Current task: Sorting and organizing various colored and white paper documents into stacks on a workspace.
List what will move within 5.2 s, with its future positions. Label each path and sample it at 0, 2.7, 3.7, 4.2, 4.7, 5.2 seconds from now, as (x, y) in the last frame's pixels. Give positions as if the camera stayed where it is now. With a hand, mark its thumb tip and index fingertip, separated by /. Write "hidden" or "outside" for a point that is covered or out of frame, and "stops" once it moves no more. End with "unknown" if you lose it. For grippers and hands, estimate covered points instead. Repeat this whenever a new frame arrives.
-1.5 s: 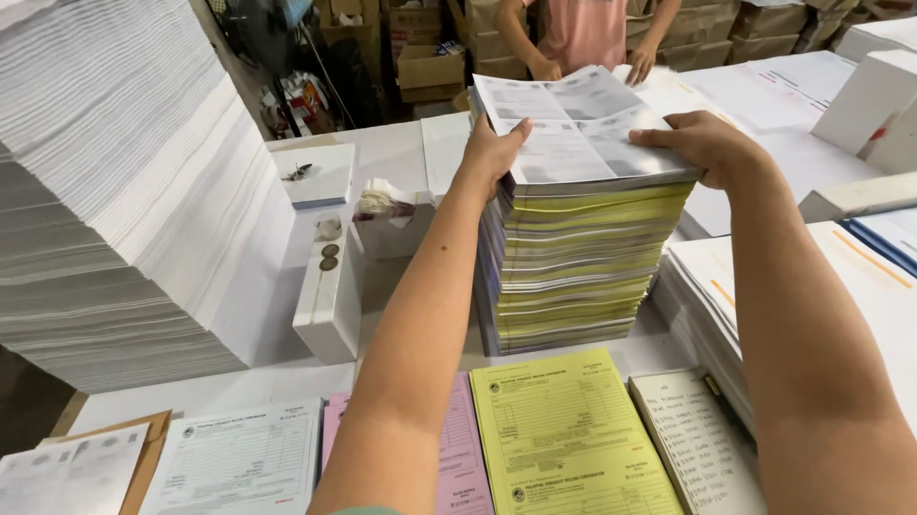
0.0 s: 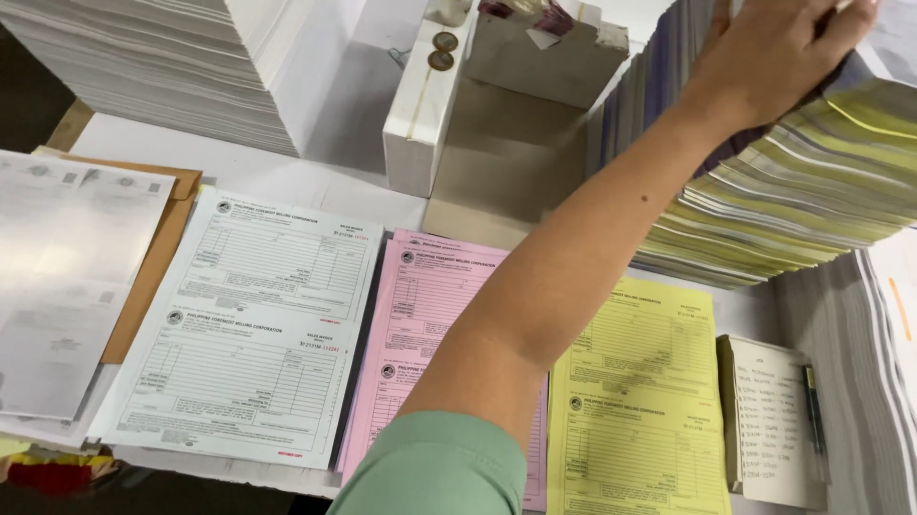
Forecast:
white invoice sheet: (246, 329) (246, 329) (246, 329) (157, 305) (412, 317) (416, 329)
pink invoice sheet: (423, 336) (423, 336) (423, 336) (423, 336) (423, 336) (441, 432)
left hand: (874, 3)/outside (427, 250)/(450, 225) (65, 440)/(86, 406) (224, 463)/(229, 400) (214, 429)/(221, 406) (206, 392)/(201, 387)

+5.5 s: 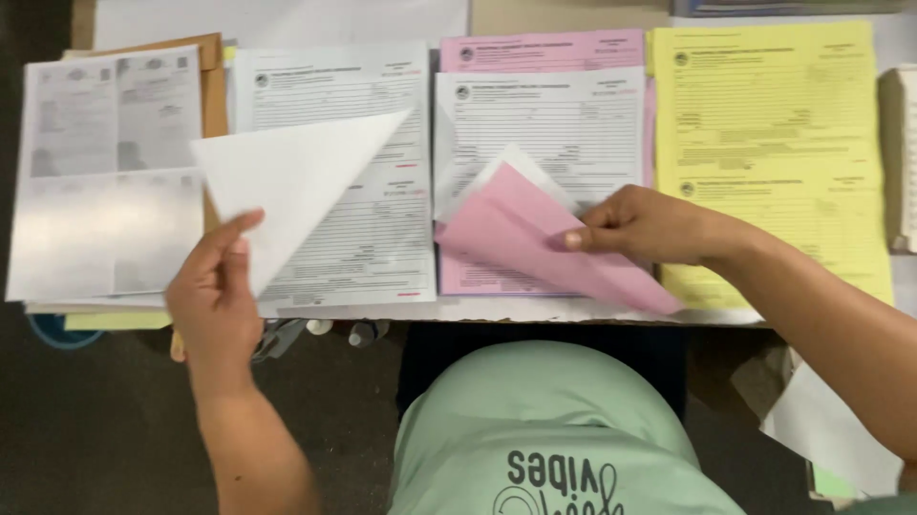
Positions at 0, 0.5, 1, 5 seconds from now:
white invoice sheet: (542, 143) (651, 227) (750, 155) hidden
pink invoice sheet: (537, 236) (742, 169) (872, 179) hidden
white invoice sheet: (322, 164) (335, 115) (531, 159) hidden
left hand: (253, 239)/(231, 204) (362, 205)/(366, 188) (513, 288)/(519, 277) (268, 253)/(244, 224)
right hand: (568, 243)/(574, 249) (725, 324)/(740, 324) (814, 296)/(829, 290) unknown

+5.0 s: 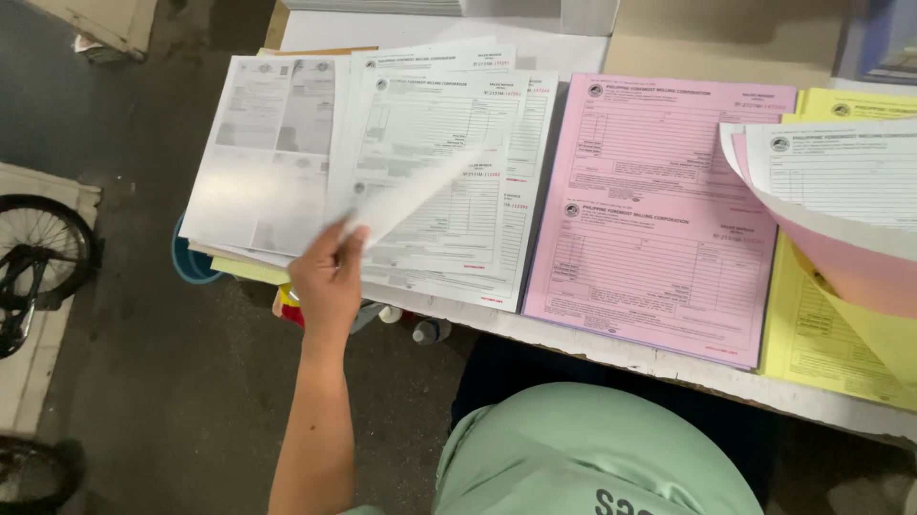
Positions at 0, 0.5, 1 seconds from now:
white invoice sheet: (430, 172) (603, 220) (625, 152)
left hand: (366, 240)/(352, 212) (604, 323)/(612, 304) (588, 272)/(596, 242)

